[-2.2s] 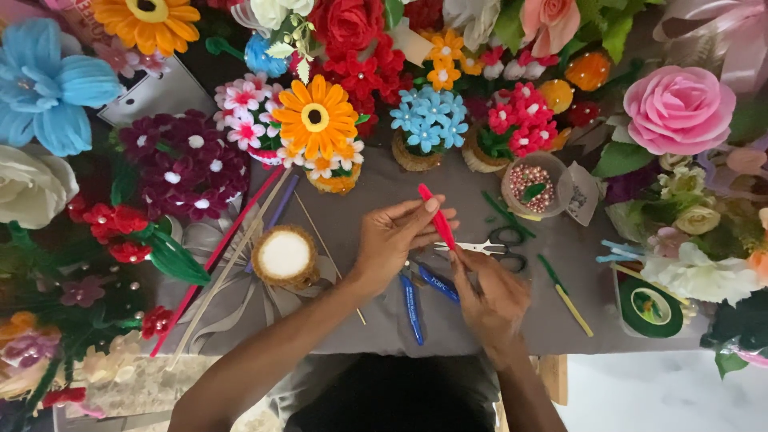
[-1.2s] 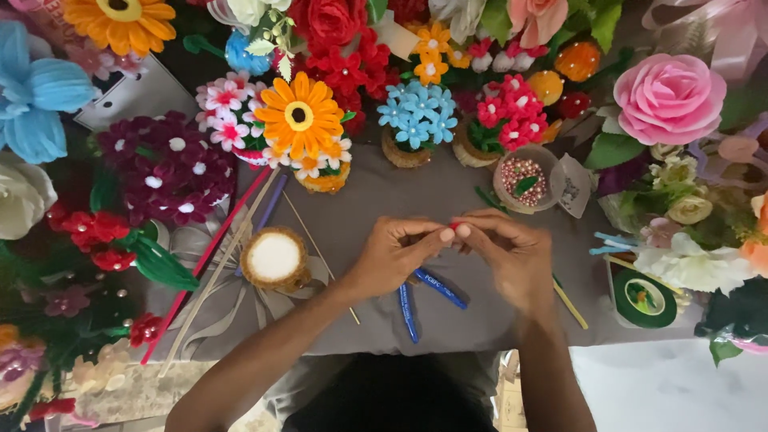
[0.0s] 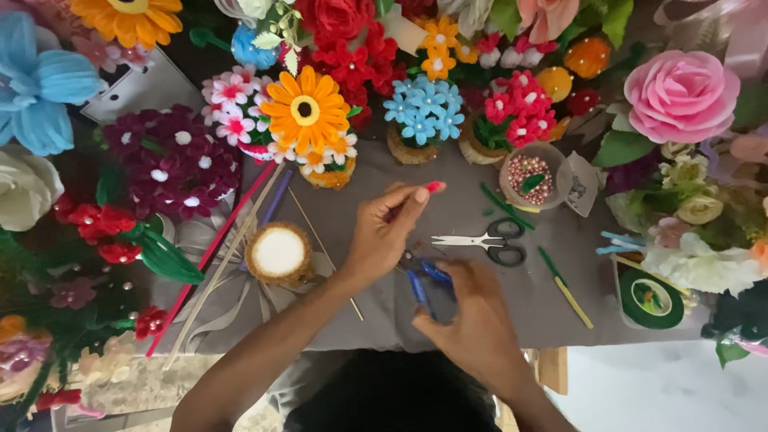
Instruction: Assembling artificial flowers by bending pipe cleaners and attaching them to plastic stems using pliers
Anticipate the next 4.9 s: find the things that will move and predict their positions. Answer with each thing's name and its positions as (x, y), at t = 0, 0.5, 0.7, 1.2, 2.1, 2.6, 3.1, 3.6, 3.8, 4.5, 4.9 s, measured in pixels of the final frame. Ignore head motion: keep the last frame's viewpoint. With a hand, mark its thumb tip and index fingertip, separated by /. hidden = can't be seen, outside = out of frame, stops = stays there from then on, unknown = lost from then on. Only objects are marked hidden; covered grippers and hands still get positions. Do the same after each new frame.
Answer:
folded red pipe cleaner pieces: (420, 196) (434, 197) (436, 198) (442, 203) (444, 205) (443, 203) (438, 201) (440, 203) (438, 199) (431, 191) (433, 191)
blue-handled cutting pliers: (424, 280) (473, 246) (467, 245) (468, 248) (470, 244) (473, 246) (468, 243) (469, 244) (466, 241) (458, 232) (462, 233)
left hand: (422, 195)/(441, 185) (428, 198)/(440, 197) (433, 198)/(442, 196) (437, 204)/(448, 205) (442, 206)/(448, 206) (438, 206)/(446, 203) (435, 204)/(438, 203) (437, 206)/(439, 207) (436, 202)/(438, 203) (426, 194)/(431, 197) (430, 195)/(435, 194)
right hand: (422, 310)/(438, 266) (500, 267)/(467, 242) (491, 264)/(459, 239) (489, 264)/(455, 241) (497, 257)/(456, 243) (496, 257)/(468, 250) (491, 245)/(458, 244) (484, 246)/(460, 250) (485, 241)/(459, 243) (475, 229)/(448, 239) (479, 231)/(451, 240)

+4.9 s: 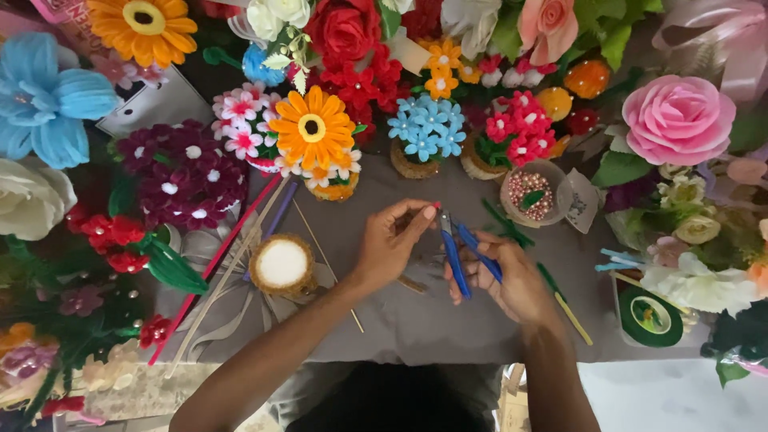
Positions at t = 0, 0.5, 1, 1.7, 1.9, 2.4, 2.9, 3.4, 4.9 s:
folded red pipe cleaner pieces: (434, 206) (435, 209) (420, 222) (430, 223) (436, 237) (438, 236) (436, 237) (435, 207) (442, 218)
blue-handled cutting pliers: (462, 248) (462, 249) (446, 240) (479, 225) (481, 225) (498, 223) (490, 226) (464, 244) (462, 252)
left hand: (431, 210)/(436, 210) (430, 211)/(435, 210) (414, 198)/(419, 195) (414, 204)/(413, 193) (435, 222)/(424, 203) (420, 207)/(419, 201) (447, 233)/(454, 234) (431, 208)/(441, 201) (437, 216)/(446, 213)
right hand: (478, 246)/(451, 254) (477, 244)/(451, 255) (416, 253)/(432, 245) (446, 236)/(456, 219) (447, 243)/(460, 220) (460, 241)/(475, 216) (460, 232)/(471, 217) (478, 236)/(448, 250) (455, 240)/(457, 283)

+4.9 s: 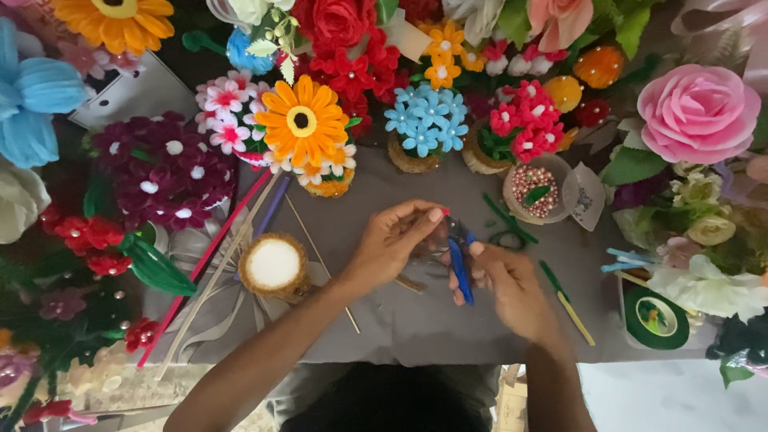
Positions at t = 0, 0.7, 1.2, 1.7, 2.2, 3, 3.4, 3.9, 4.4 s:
folded red pipe cleaner pieces: (442, 214) (441, 217) (443, 215) (420, 220) (440, 227) (406, 235) stops
blue-handled cutting pliers: (462, 254) (461, 259) (464, 258) (469, 266) (456, 302) (433, 314) stops
left hand: (436, 215)/(446, 211) (438, 220)/(441, 220) (442, 224)/(445, 222) (434, 217)/(437, 216) (437, 222)/(444, 212) outside outside outside outside
right hand: (455, 242)/(457, 287) (458, 243)/(465, 292) (463, 240)/(465, 284) (480, 255)/(459, 283) (457, 309)/(476, 272) (480, 271)/(483, 250) (460, 282)/(452, 272) (384, 334)/(379, 317) (340, 375)/(334, 363)

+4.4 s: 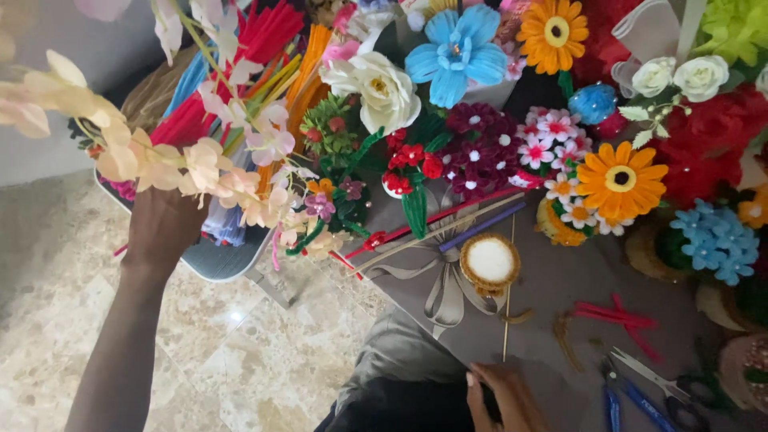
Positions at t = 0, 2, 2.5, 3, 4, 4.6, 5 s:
clear bag of white pipe cleaners: hidden (186, 137) hidden hidden (121, 284) (409, 382) (507, 387)
bundle of colored pipe cleaners: (222, 96) (214, 57) (251, 61) (450, 82) stops
left hand: (202, 170)/(174, 150) (93, 149)/(113, 173) unknown
right hand: (470, 378)/(469, 365) (459, 342)/(462, 327) (454, 340)/(457, 325) (452, 346)/(454, 332) (445, 343)/(447, 327) (554, 404)/(548, 289) (644, 356)/(613, 340)

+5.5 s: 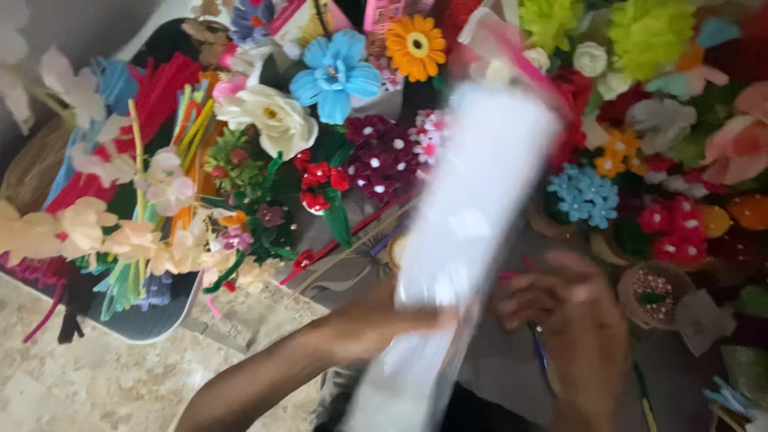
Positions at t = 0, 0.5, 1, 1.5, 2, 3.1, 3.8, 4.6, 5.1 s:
clear bag of white pipe cleaners: (456, 240) (399, 184) (390, 193) (383, 189) (382, 191) (375, 192) (384, 196) (362, 188) (369, 192)
left hand: (450, 312)/(463, 291) (450, 193)/(456, 177) (441, 197)/(421, 174) (440, 204)/(413, 193) (436, 206)/(416, 187) (416, 199)/(404, 190) (390, 195)/(422, 202) (424, 208)/(437, 221) (382, 181)/(424, 213)
right hand: (550, 305)/(525, 278) (566, 359)/(565, 354) (528, 348)/(538, 328) (525, 333)/(535, 325) (510, 321)/(533, 311) (505, 325)/(504, 320) (491, 330)/(493, 342) (489, 328)/(491, 326) (483, 333)/(505, 322)

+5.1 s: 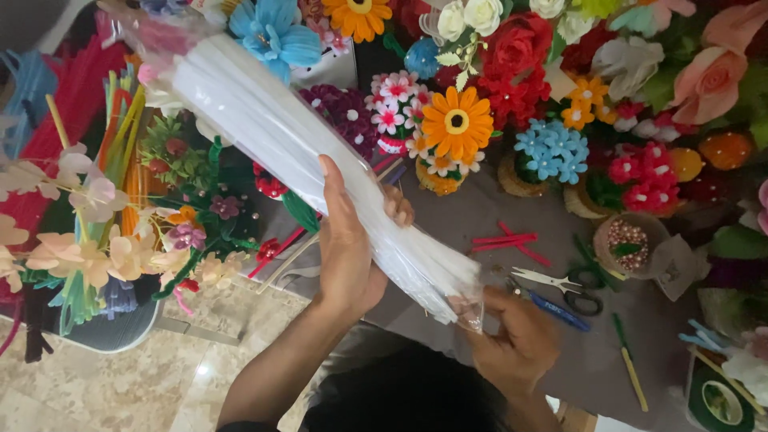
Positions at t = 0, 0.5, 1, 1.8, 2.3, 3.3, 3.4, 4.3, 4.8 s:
clear bag of white pipe cleaners: (318, 174) (323, 178) (322, 182) (340, 165) (313, 170) (303, 158) (297, 155) (286, 155) (292, 158)
left hand: (324, 161)/(378, 192) (297, 179)/(380, 202) (292, 177)/(375, 195) (336, 192)/(364, 163) (329, 169)/(348, 173) (327, 162)/(336, 167) (322, 161)/(331, 158) (302, 153)/(316, 166) (307, 154)/(320, 164)
right hand: (456, 308)/(479, 294) (487, 318)/(478, 312) (461, 318)/(475, 315) (487, 284)/(480, 271) (471, 294)/(464, 298) (426, 310)/(439, 300) (428, 305)/(433, 298) (419, 302)/(412, 308) (425, 301)/(418, 322)

